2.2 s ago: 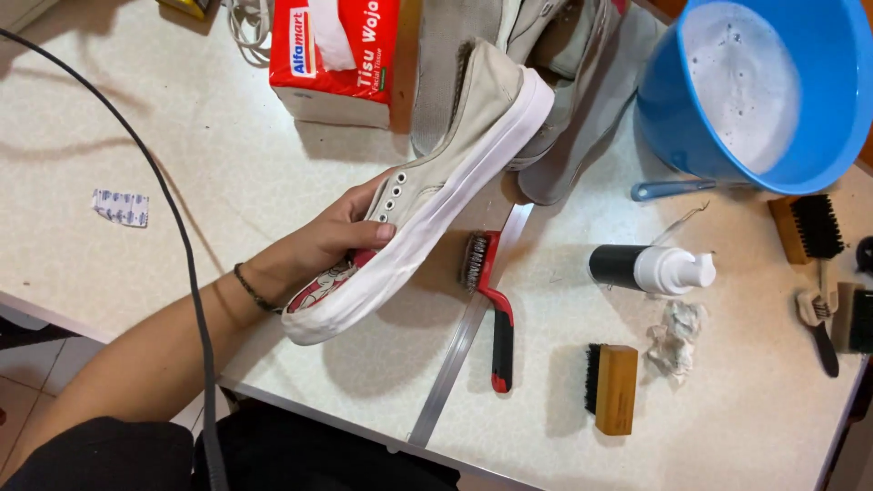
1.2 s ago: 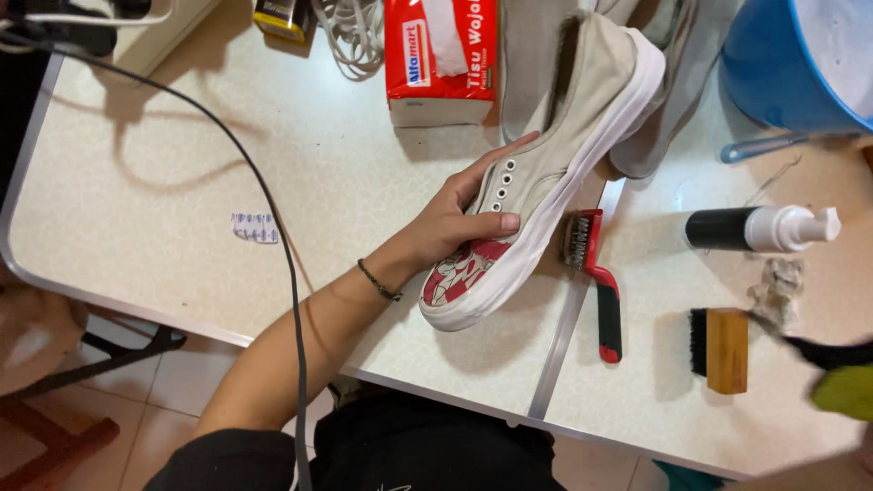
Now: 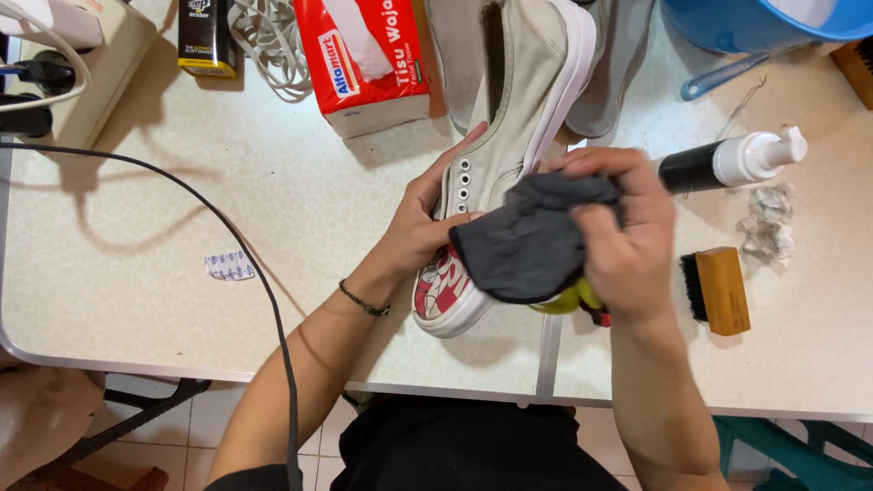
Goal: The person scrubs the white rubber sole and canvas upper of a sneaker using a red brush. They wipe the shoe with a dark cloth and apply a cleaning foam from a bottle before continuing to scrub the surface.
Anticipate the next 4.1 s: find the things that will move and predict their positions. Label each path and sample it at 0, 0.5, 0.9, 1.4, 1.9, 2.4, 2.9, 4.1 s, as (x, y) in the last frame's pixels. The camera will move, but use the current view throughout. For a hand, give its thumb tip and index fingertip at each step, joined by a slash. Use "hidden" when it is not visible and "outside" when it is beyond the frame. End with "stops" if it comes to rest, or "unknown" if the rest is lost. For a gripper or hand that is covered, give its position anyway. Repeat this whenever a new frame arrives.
beige canvas sneaker with red toe print: (513, 153) (484, 145) (478, 142) (470, 141) (469, 154) (471, 149) (466, 148) (499, 148)
dark grey and yellow-green cloth: (535, 243) (506, 278) (447, 291) (765, 353) (657, 206) (631, 195) stops
red scrub brush with black grip: (600, 315) (600, 315) (600, 315) (600, 315) (600, 315) (586, 241) (613, 246) (568, 202)
left hand: (484, 214)/(477, 123) (467, 198)/(467, 123) (468, 197)/(458, 115) (455, 194)/(464, 141) (458, 197)/(464, 138) (453, 199)/(464, 146) (441, 221)/(438, 100) (481, 184)/(471, 109)
right hand: (581, 214)/(577, 185) (602, 260)/(598, 223) (492, 336)/(472, 313) outside/(835, 380) (650, 260)/(664, 225) (583, 276)/(602, 243) (620, 284)/(627, 244) (539, 220)/(566, 252)

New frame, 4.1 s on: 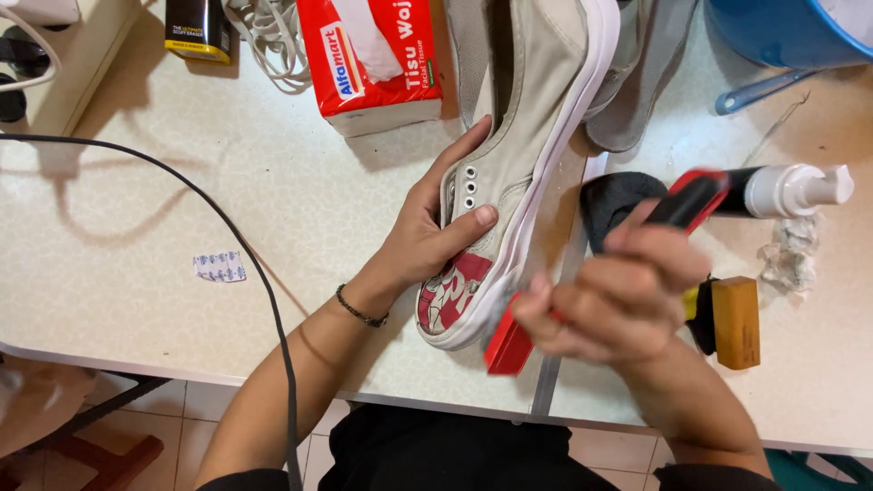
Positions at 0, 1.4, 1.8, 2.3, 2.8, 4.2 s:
beige canvas sneaker with red toe print: (516, 170) (508, 165) (518, 179) (514, 176) (518, 180) (508, 277)
red scrub brush with black grip: (593, 273) (590, 276) (569, 294) (603, 269) (624, 249) (629, 292)
left hand: (493, 210)/(487, 124) (492, 201)/(487, 122) (497, 219)/(495, 134) (494, 217)/(485, 127) (499, 214)/(488, 130) (452, 406)/(460, 207)
right hand: (554, 258)/(580, 293) (551, 262)/(572, 291) (542, 268)/(566, 298) (573, 249)/(601, 280) (584, 235)/(611, 265) (598, 248)/(624, 284)

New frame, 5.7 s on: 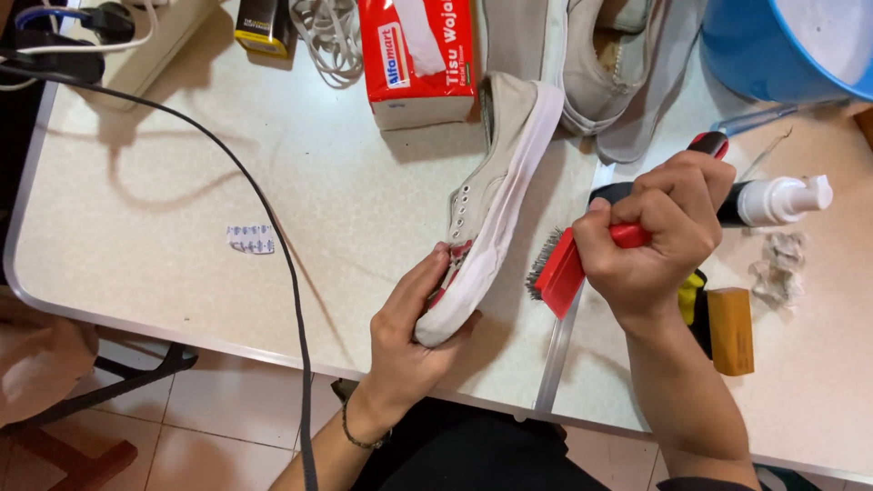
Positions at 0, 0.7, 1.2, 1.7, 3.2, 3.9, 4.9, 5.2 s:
beige canvas sneaker with red toe print: (491, 205) (500, 199) (509, 213) (515, 225) (523, 234) stops
red scrub brush with black grip: (622, 235) (563, 264) (581, 243) (587, 271) (603, 287) (574, 310) (572, 299) (557, 321)
left hand: (478, 314)/(445, 252) (479, 316)/(467, 266) (466, 323)/(472, 274) (478, 337)/(483, 288) (476, 344)/(499, 296) (481, 344)/(491, 296) (479, 338)/(496, 301) (479, 341)/(496, 301)
right hand: (601, 197)/(619, 228) (550, 228)/(571, 254) (558, 221)/(578, 245) (557, 252)/(579, 276) (580, 263)/(600, 289) (550, 279)/(573, 307) (560, 258)/(574, 285) (545, 276)/(564, 299)

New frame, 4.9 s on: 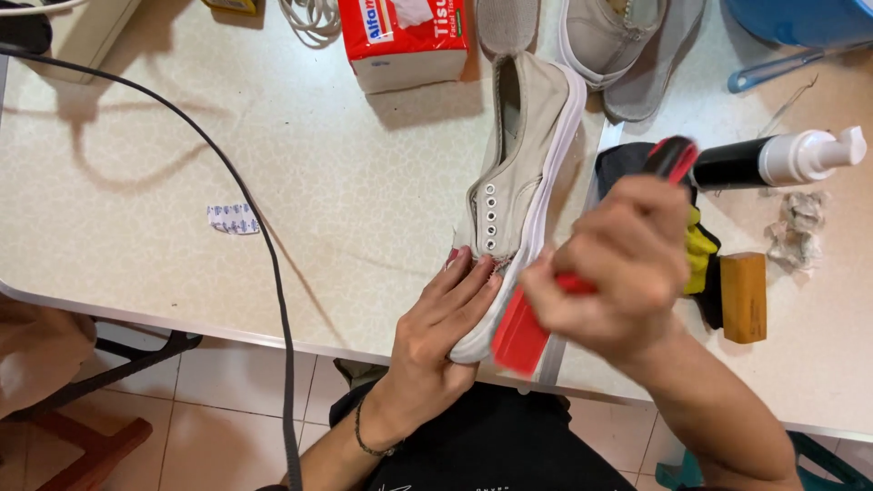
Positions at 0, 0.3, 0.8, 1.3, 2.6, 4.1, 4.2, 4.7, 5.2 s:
red scrub brush with black grip: (578, 277) (563, 301) (575, 290) (586, 267) (603, 257) (602, 281) (621, 262) (626, 257) (604, 289)
left hand: (480, 320)/(496, 281) (480, 322)/(496, 281) (482, 328)/(483, 280) (475, 333)/(475, 283) (479, 327)/(493, 274) (490, 330)/(502, 283) (487, 333)/(506, 283) (489, 337)/(507, 280) (500, 329)/(511, 283)
right hand: (565, 233)/(581, 262) (548, 253)/(570, 278) (558, 248)/(582, 275) (556, 244)/(581, 271) (575, 229)/(599, 267) (579, 253)/(595, 284) (596, 233)/(609, 270) (594, 243)/(606, 274) (586, 252)/(599, 287)

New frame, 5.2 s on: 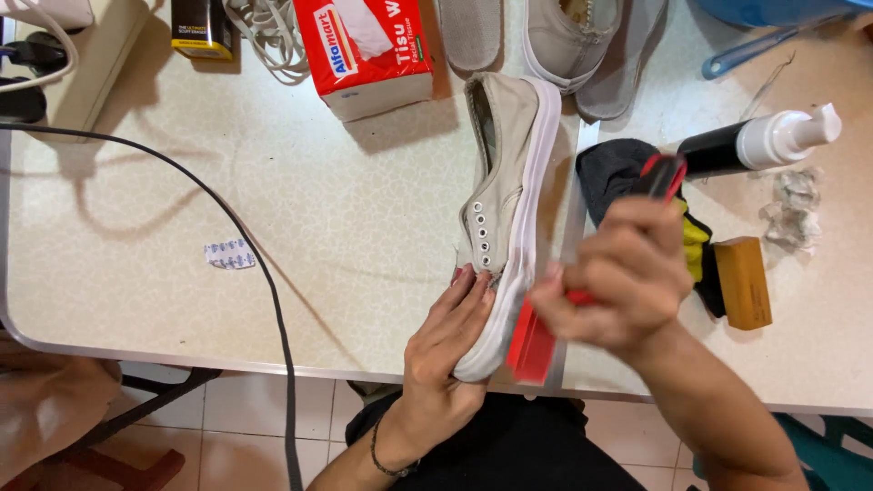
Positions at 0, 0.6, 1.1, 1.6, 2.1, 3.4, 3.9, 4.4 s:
red scrub brush with black grip: (580, 289) (597, 252) (581, 273) (559, 319) (679, 190) (563, 331) (557, 346) (573, 315)
left hand: (489, 337)/(491, 291) (481, 337)/(498, 294) (478, 340)/(491, 293) (504, 349)/(495, 298) (482, 354)/(476, 295) (494, 351)/(484, 298) (473, 345)/(482, 291) (478, 345)/(485, 293)
right hand: (559, 254)/(575, 287) (562, 246)/(583, 273) (551, 253)/(570, 282) (536, 278)/(562, 311) (647, 159)/(668, 188) (546, 288)/(565, 325) (548, 286)/(568, 317) (563, 269)/(580, 304)

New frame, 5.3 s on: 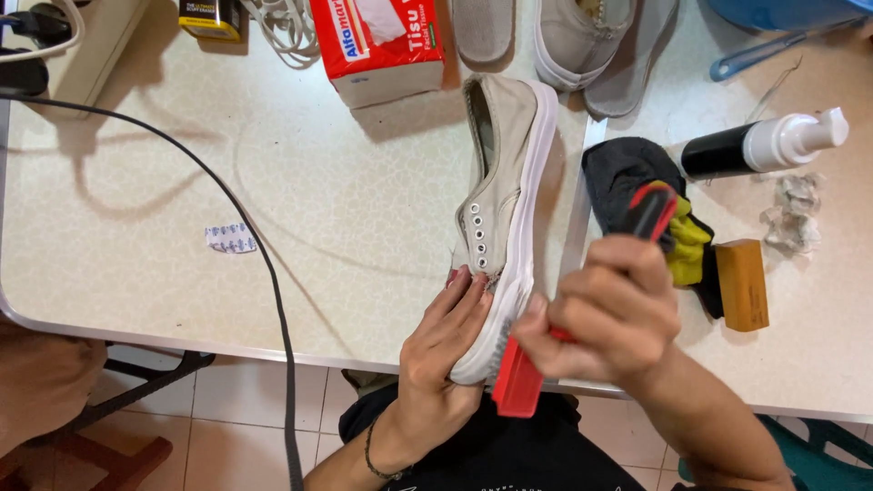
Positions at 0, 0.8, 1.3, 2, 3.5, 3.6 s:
beige canvas sneaker with red toe print: (501, 225) (503, 230) (504, 239) (472, 249) (487, 231) (492, 222)
dark grey and yellow-green cloth: (647, 202) (647, 202) (647, 202) (647, 202) (479, 368) (484, 304)
red scrub brush with black grip: (565, 325) (556, 349) outside (594, 402) outside outside
left hand: (478, 346)/(490, 295) (484, 348)/(489, 291) (489, 345)/(476, 294) (469, 335)/(443, 298) (468, 337)/(464, 311) (464, 335)/(461, 308)
right hand: (547, 275)/(571, 307) (544, 280)/(562, 306) (695, 167)/(704, 228) (575, 302)/(591, 266) (544, 371)/(506, 353) (525, 293)/(498, 283)

